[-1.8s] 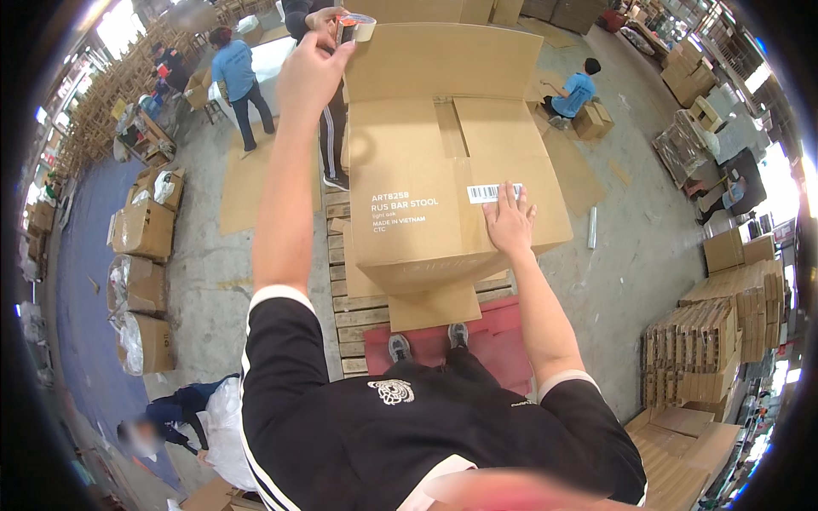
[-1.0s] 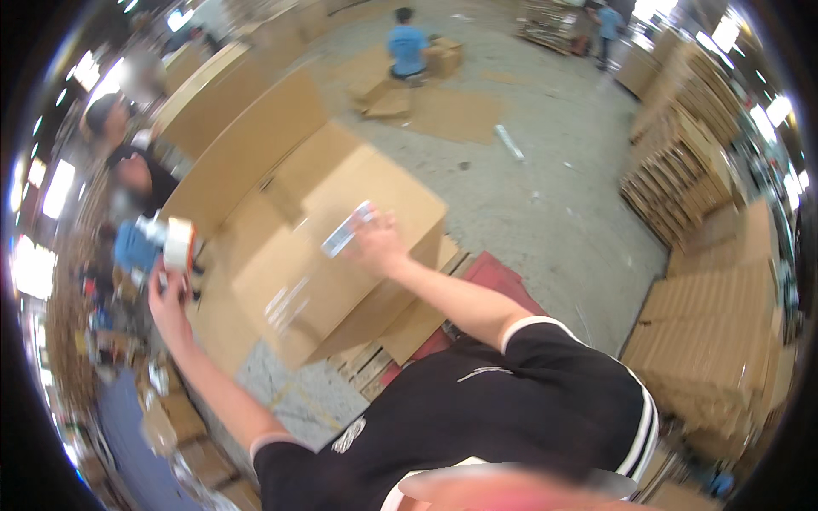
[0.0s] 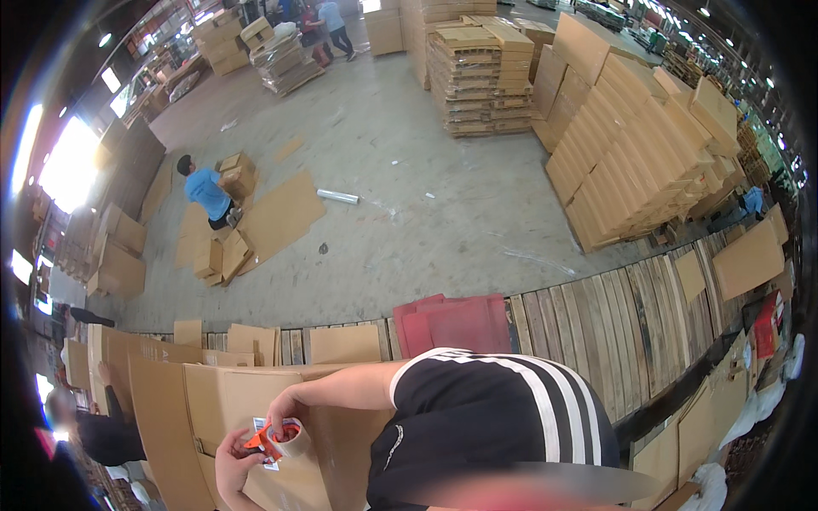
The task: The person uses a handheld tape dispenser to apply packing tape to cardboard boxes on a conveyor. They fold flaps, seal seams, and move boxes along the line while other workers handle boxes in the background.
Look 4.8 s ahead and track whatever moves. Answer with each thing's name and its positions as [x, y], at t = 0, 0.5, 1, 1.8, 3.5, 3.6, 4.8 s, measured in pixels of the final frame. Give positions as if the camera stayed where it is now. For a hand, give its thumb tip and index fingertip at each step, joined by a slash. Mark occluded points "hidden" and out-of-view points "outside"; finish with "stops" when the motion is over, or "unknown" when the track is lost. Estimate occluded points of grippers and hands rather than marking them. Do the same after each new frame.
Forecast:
large cardboard bar stool box: [243, 434] [243, 434] [243, 434] [243, 434] [271, 425] [272, 426] [264, 437]
left hand: [268, 459]/[250, 430] [266, 457]/[246, 429] [267, 459]/[256, 445] [257, 445]/[249, 435] [230, 440]/[215, 439] [243, 443]/[225, 441] [242, 459]/[224, 457]
right hand: [280, 441]/[271, 444] [274, 435]/[268, 439] [279, 436]/[272, 442] [276, 431]/[271, 435] [281, 437]/[279, 440] [282, 439]/[280, 441] [271, 451]/[254, 449]

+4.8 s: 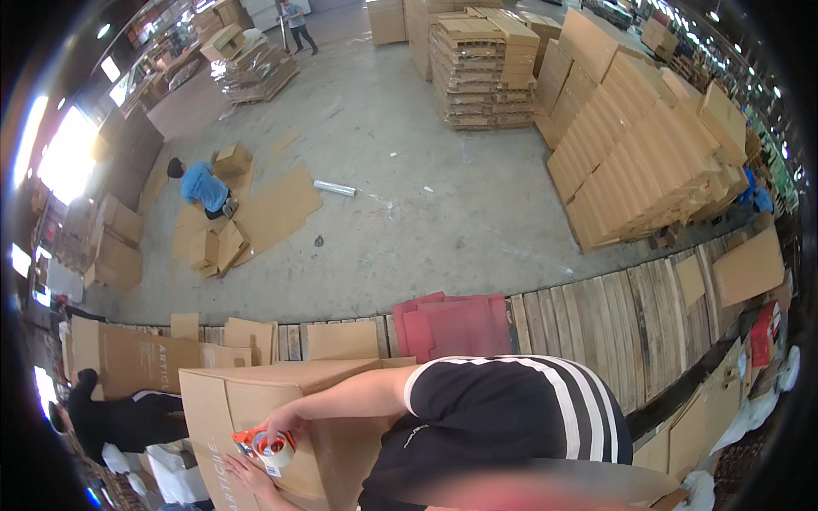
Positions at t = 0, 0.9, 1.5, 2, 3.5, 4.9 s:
orange tape dispenser with tape roll: [267, 446] [224, 371] [245, 369] [277, 400] [233, 510] [334, 332]
large cardboard bar stool box: [262, 434] [301, 418] [339, 392] [339, 388] [366, 464] [366, 464]
left hand: [241, 456]/[222, 454] [256, 435]/[264, 435] [231, 415]/[239, 415] [226, 409]/[233, 409] [332, 433]/[306, 441] [387, 369]/[373, 379]
right hand: [269, 449]/[253, 447] [230, 376]/[212, 370] [233, 365]/[225, 353] [265, 406]/[266, 390] [272, 505]/[272, 502] [343, 324]/[336, 325]

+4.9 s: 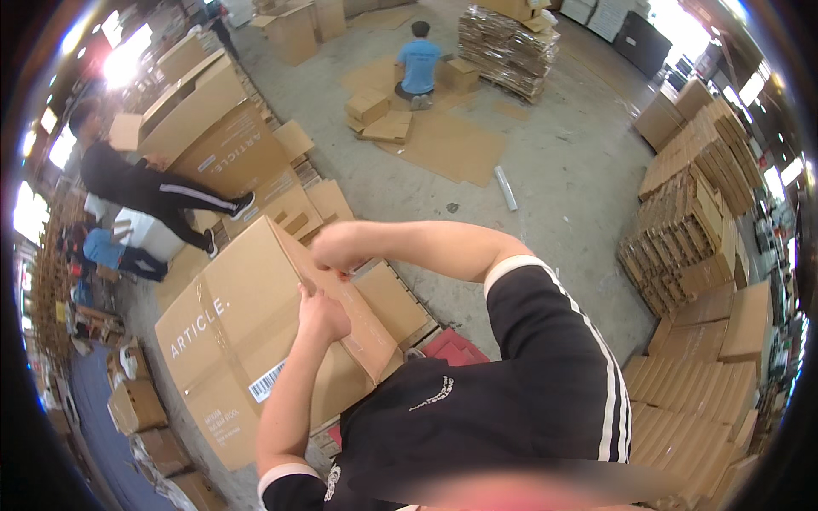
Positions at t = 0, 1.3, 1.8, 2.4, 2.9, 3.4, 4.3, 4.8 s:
orange tape dispenser with tape roll: [343, 270] [447, 349] [495, 333] [311, 301] [356, 304] [440, 345] [276, 214] [275, 214]
left hand: [341, 317]/[330, 312] [337, 299]/[324, 296] [415, 325]/[403, 321] [277, 320]/[279, 303] [347, 329]/[344, 316] [366, 337]/[358, 344] [339, 351]/[325, 333] [336, 343]/[323, 326]
right hand: [351, 272]/[348, 267] [444, 361]/[448, 352] [497, 327]/[495, 318] [333, 301]/[313, 304] [375, 309]/[375, 311] [432, 338]/[442, 338] [269, 202]/[274, 196] [265, 214]/[272, 207]

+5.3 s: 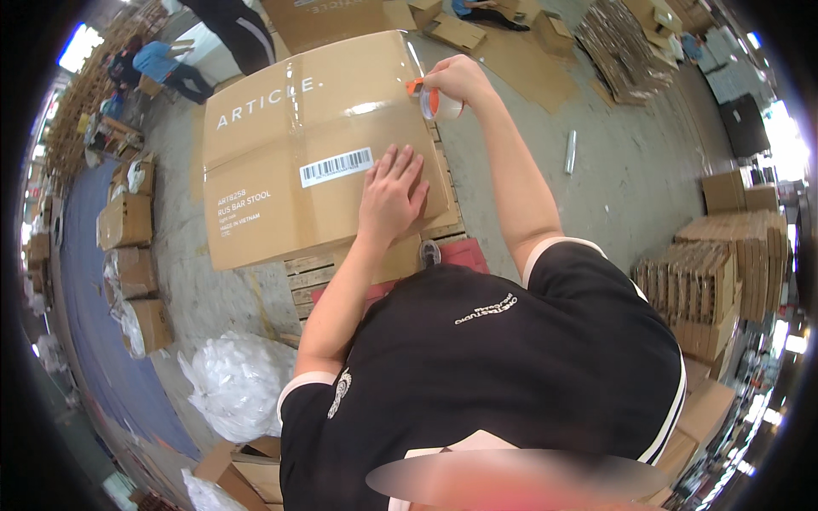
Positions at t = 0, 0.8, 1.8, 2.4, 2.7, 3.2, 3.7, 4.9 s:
orange tape dispenser with tape roll: [432, 100] [468, 262] [497, 320] [460, 296] [480, 295] [512, 295] [510, 283] [302, 134]
left hand: [422, 184]/[417, 157] [444, 207]/[453, 187] [398, 12]/[394, 8] [451, 38]/[451, 20] [450, 81]/[452, 54] [452, 136]/[455, 106] [464, 173]/[462, 143] [363, 168]/[347, 167]
right hand: [424, 85]/[431, 87] [473, 261]/[473, 244] [503, 308]/[506, 315] [466, 292]/[469, 301] [409, 364]/[408, 373] [517, 300]/[525, 298] [511, 287]/[521, 290] [292, 133]/[290, 125]

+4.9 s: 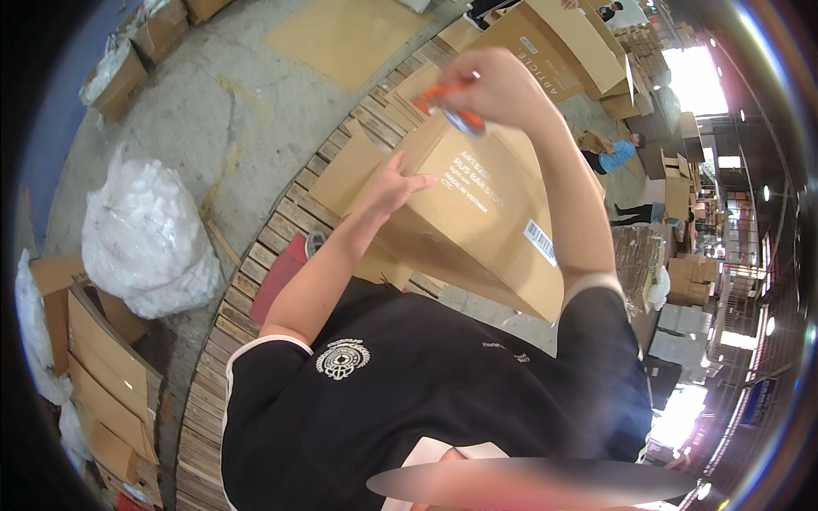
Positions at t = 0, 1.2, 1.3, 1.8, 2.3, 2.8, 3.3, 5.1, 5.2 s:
orange tape dispenser with tape roll: [454, 107] [468, 65] [525, 69] [591, 201] [549, 140] [481, 133] [456, 131] [392, 198] [394, 198]
left hand: [432, 175]/[409, 154] [462, 133]/[436, 100] [460, 137]/[422, 101] [477, 153]/[490, 116] [535, 104]/[530, 145] [484, 124]/[477, 137] [517, 66]/[511, 72] [531, 63]/[515, 55] [532, 61]/[516, 53]
right hand: [453, 99]/[452, 89] [464, 64]/[462, 64] [515, 75]/[510, 70] [587, 196]/[584, 192] [550, 167]/[558, 145] [462, 153]/[479, 132] [430, 153]/[454, 129] [360, 213]/[387, 199] [361, 216]/[386, 202]

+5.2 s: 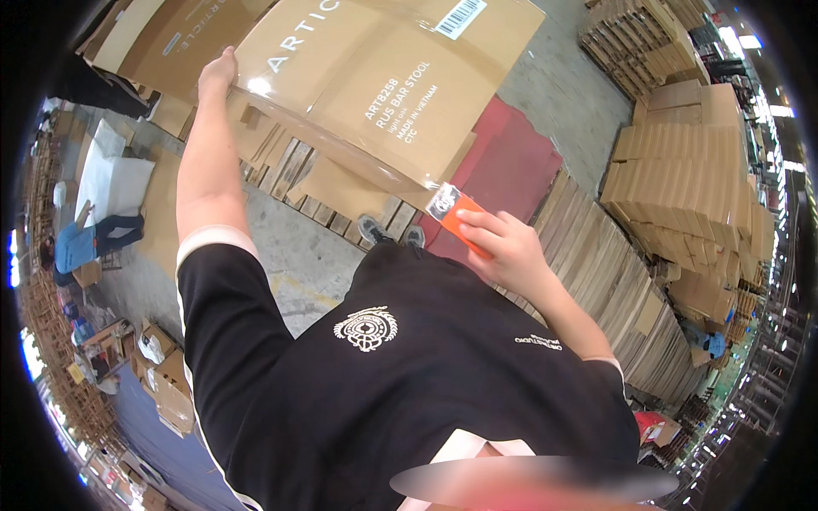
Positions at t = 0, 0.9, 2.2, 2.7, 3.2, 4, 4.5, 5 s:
orange tape dispenser with tape roll: [460, 217] [543, 173] [459, 72] [472, 89] [490, 95] [515, 101] stops
large cardboard bar stool box: [386, 74] [386, 74] [386, 74] [386, 74] [426, 86] [441, 89] stops
left hand: [229, 47]/[219, 66] [337, 113]/[303, 129] [427, 237]/[415, 225] [335, 157]/[329, 157] [287, 76]/[256, 84] [301, 70]/[287, 70] stops
right hand: [477, 248]/[469, 230] [547, 180]/[554, 168] [467, 78]/[474, 64] [482, 93]/[488, 78] [501, 104]/[505, 90] [532, 110]/[533, 97] stops

